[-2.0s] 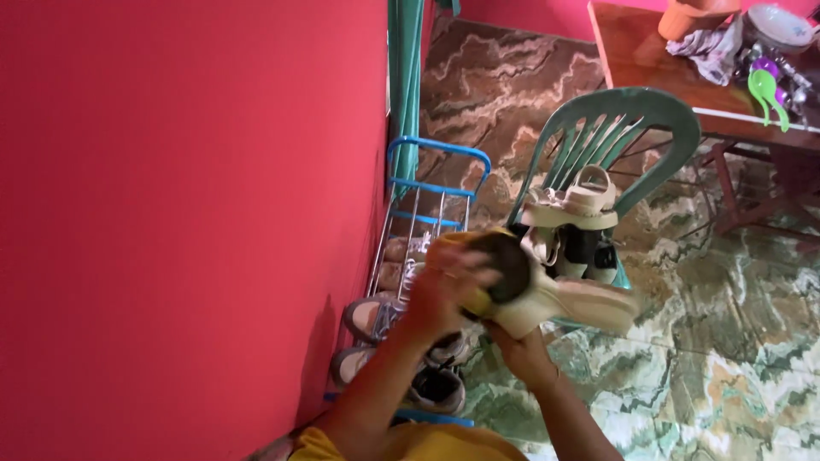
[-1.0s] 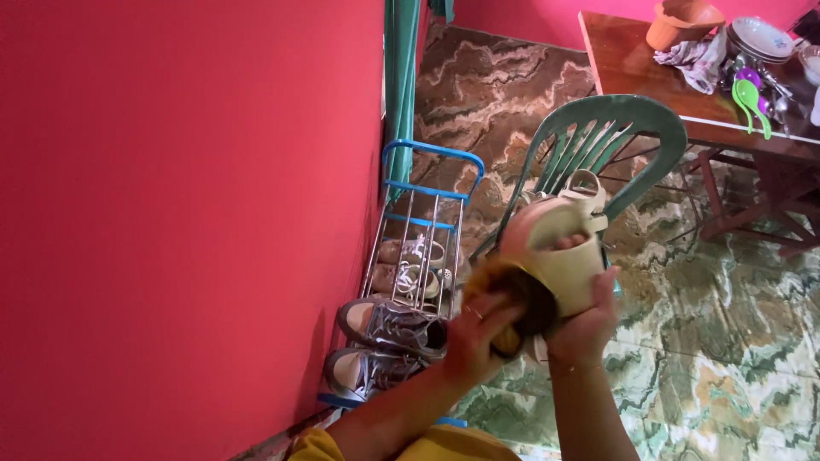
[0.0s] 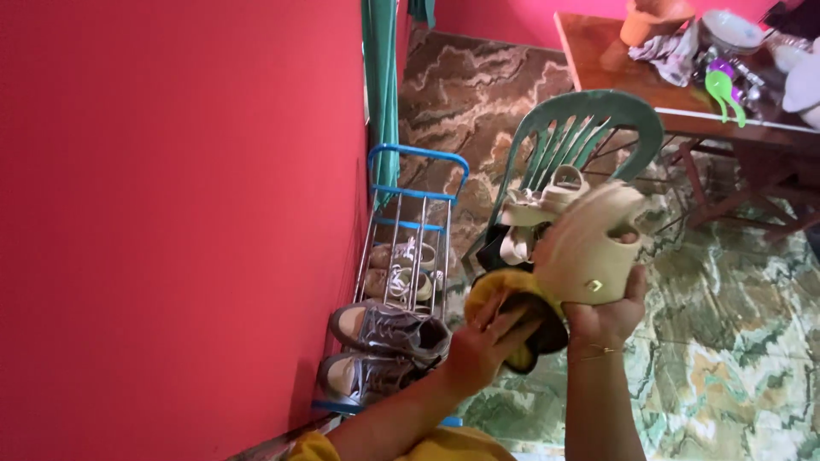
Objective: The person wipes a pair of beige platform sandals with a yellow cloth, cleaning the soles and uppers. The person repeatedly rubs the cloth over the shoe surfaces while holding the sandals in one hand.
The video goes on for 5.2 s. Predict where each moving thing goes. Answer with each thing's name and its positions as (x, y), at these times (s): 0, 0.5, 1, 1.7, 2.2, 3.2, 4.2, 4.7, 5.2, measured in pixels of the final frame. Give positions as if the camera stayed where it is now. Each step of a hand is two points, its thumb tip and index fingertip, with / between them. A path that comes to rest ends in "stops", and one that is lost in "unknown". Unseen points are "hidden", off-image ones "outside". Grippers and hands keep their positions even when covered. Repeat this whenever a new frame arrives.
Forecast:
beige platform slide sandal: (588, 250) (583, 256) (528, 260) (547, 254) (541, 270) (537, 266) (476, 269) (443, 277) (414, 264)
yellow and black cleaning cloth: (516, 316) (480, 309) (452, 251) (468, 251) (434, 237) (432, 240) (457, 283) (404, 314) (406, 310)
left hand: (520, 334)/(534, 315) (456, 279)/(457, 285) (458, 278)/(461, 255) (454, 252)/(452, 221) (416, 251)/(431, 231) (427, 261)/(434, 229) (457, 291)/(441, 280) (413, 285)/(392, 271) (400, 275)/(383, 273)
right hand: (640, 266)/(623, 240) (632, 265)/(614, 245) (449, 299)/(466, 299) (474, 267)/(492, 271) (464, 266)/(471, 270) (473, 282)/(474, 277) (499, 224)/(479, 213) (448, 241)/(447, 248) (414, 256)/(416, 265)

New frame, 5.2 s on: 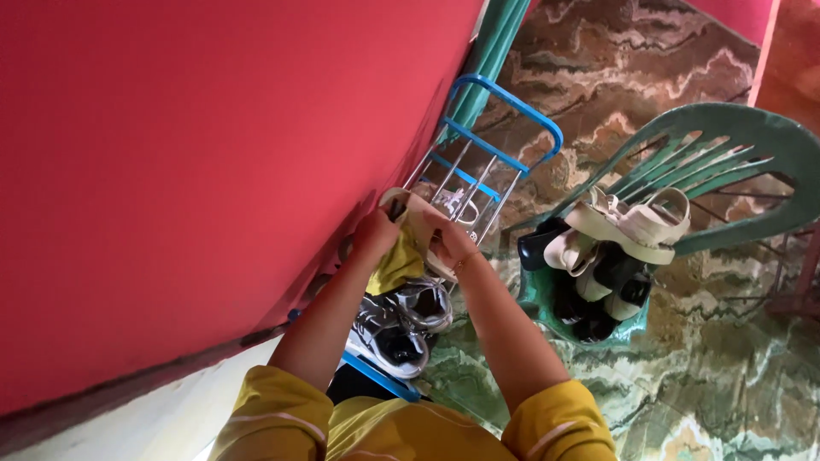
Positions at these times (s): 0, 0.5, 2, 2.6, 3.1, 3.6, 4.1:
beige platform slide sandal: (420, 224) (428, 201) (385, 237) stops
beige platform slide sandal: (653, 220) (653, 220) (560, 230) (559, 221) (569, 288) (617, 314) (601, 351)
yellow and black cleaning cloth: (397, 260) (391, 248) (498, 260) (488, 273) (460, 343) (485, 365) (527, 244)
left hand: (404, 223)/(389, 214) (395, 210)/(384, 210) (509, 223)/(490, 223) (516, 245)/(489, 231) (476, 320)/(469, 294) (497, 367)/(484, 303) (534, 217)/(520, 180)
right hand: (426, 210)/(425, 219) (411, 224)/(417, 230) (543, 242)/(559, 238) (529, 248)/(559, 236) (509, 328)/(540, 298) (596, 292)/(582, 286) (635, 316)/(591, 291)

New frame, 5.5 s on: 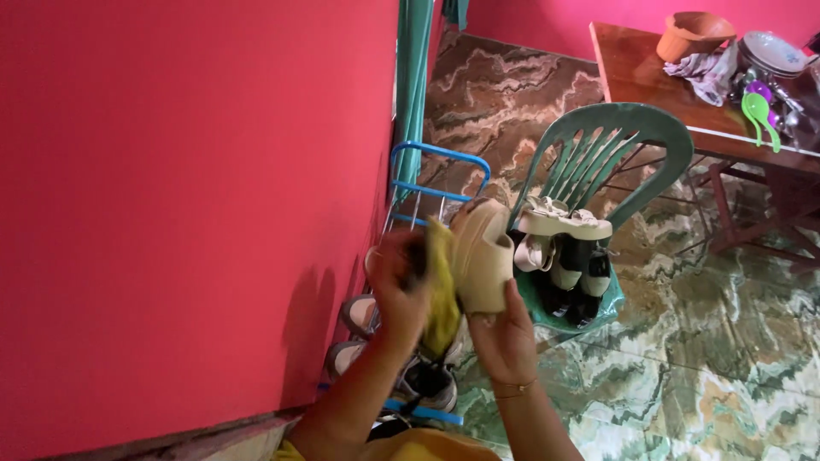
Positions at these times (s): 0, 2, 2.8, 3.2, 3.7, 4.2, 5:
beige platform slide sandal: (482, 260) (499, 272) (496, 289) (489, 290) (506, 309) (527, 296) (508, 271)
yellow and black cleaning cloth: (436, 284) (445, 295) (432, 271) (432, 266) (474, 297) (487, 293) (486, 290)
left hand: (445, 276)/(436, 260) (441, 275)/(438, 268) (431, 271)/(437, 259) (429, 276)/(431, 255) (455, 292)/(465, 287) (464, 278)/(484, 262) (462, 291)/(482, 256)
right hand: (516, 284)/(487, 266) (511, 314)/(517, 310) (458, 326)/(453, 311) (452, 331)/(454, 317) (448, 345)/(444, 330) (458, 339)/(452, 321) (453, 334)/(452, 313)

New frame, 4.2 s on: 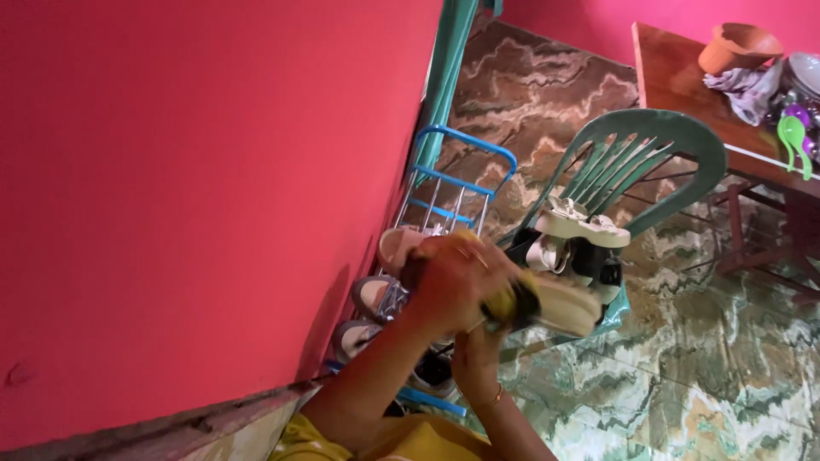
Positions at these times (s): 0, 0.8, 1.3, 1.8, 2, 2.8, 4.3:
beige platform slide sandal: (538, 300) (522, 272) (525, 265) (511, 240) (498, 243) (502, 252) (519, 244)
yellow and black cleaning cloth: (500, 292) (499, 288) (495, 269) (492, 291) (471, 272) (452, 273) (461, 259)
left hand: (478, 274)/(501, 260) (475, 287)/(500, 254) (468, 262)/(490, 243) (487, 277)/(500, 269) (463, 228)/(460, 237) (454, 256)/(437, 230) (453, 250)/(464, 236)
right hand: (463, 333)/(459, 315) (458, 329)/(459, 307) (479, 309)/(482, 289) (527, 256)/(519, 257) (536, 251)/(520, 246) (526, 239)/(510, 237) (474, 301)/(492, 308)

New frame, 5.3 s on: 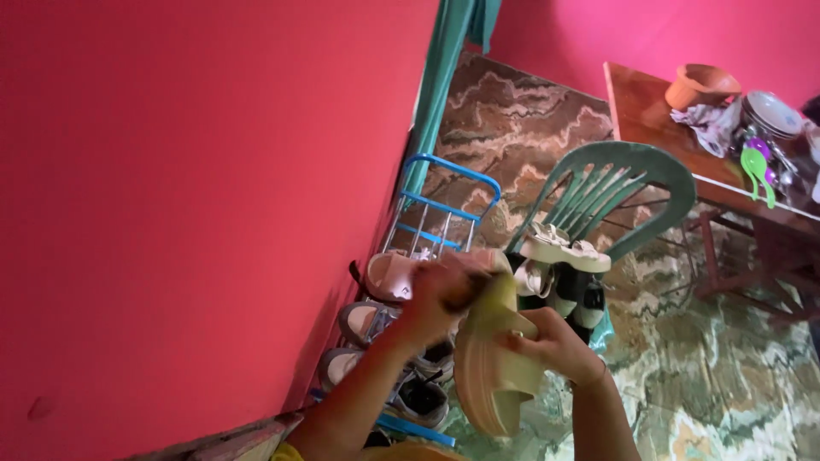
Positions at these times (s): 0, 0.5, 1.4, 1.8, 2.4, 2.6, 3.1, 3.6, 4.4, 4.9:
beige platform slide sandal: (496, 355) (501, 339) (492, 330) (482, 307) (490, 289) (530, 258) (519, 252) (526, 263) (502, 265) (533, 264)
yellow and black cleaning cloth: (477, 289) (477, 270) (490, 260) (444, 235) (466, 244) (488, 297) (506, 301) (484, 284) (491, 291) (486, 300)
left hand: (474, 293)/(480, 274) (479, 275)/(476, 256) (475, 289)/(486, 252) (451, 241)/(442, 211) (467, 273)/(456, 246) (479, 312)/(484, 285) (510, 328)/(529, 303) (482, 292)/(482, 252) (474, 305)/(490, 264) (479, 317)/(482, 288)
right hand: (508, 345)/(500, 339) (504, 352)/(516, 342) (486, 349)/(524, 341) (478, 355)/(513, 349) (476, 337)/(508, 331) (503, 316)/(537, 317) (502, 331)/(521, 305) (488, 319)/(523, 336) (478, 330)/(507, 322) (506, 316)/(518, 316)

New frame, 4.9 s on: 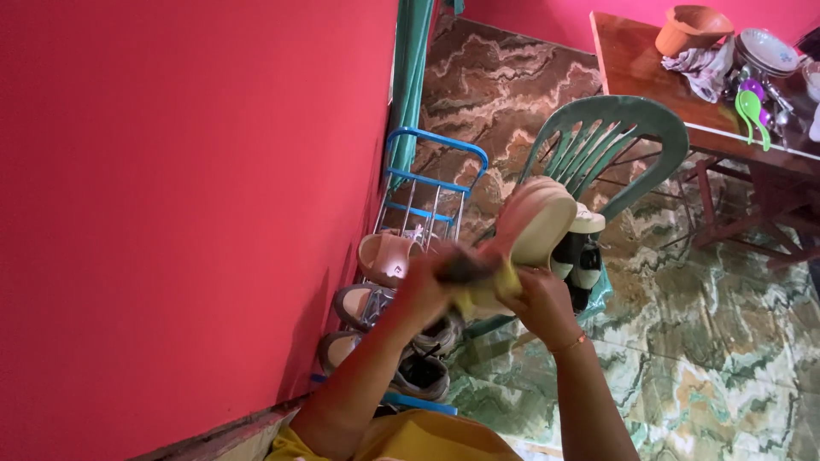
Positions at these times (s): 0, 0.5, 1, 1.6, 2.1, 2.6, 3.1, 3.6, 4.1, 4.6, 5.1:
beige platform slide sandal: (524, 238) (541, 242) (528, 237) (536, 263) (534, 276) (536, 265) (529, 260) (527, 267) (522, 263) (513, 260) (500, 261)
yellow and black cleaning cloth: (477, 278) (505, 285) (460, 253) (498, 277) (459, 245) (441, 232) (414, 221) (445, 248) (457, 244) (423, 225) (414, 226)
left hand: (471, 296)/(471, 266) (521, 314)/(512, 270) (457, 287)/(461, 245) (470, 270)/(476, 258) (442, 251)/(442, 232) (420, 262)/(421, 233) (409, 255)/(408, 222) (443, 245)/(440, 232) (451, 244)/(444, 224) (423, 250)/(423, 225) (421, 232)/(413, 223)
right hand: (499, 292)/(511, 292) (505, 293)/(508, 286) (468, 286)/(483, 286) (471, 293)/(483, 283) (477, 300)/(491, 307) (478, 298)/(493, 274) (480, 295)/(498, 268) (476, 298)/(489, 289) (476, 302)/(486, 299) (498, 294)/(504, 272) (544, 272)/(529, 262)

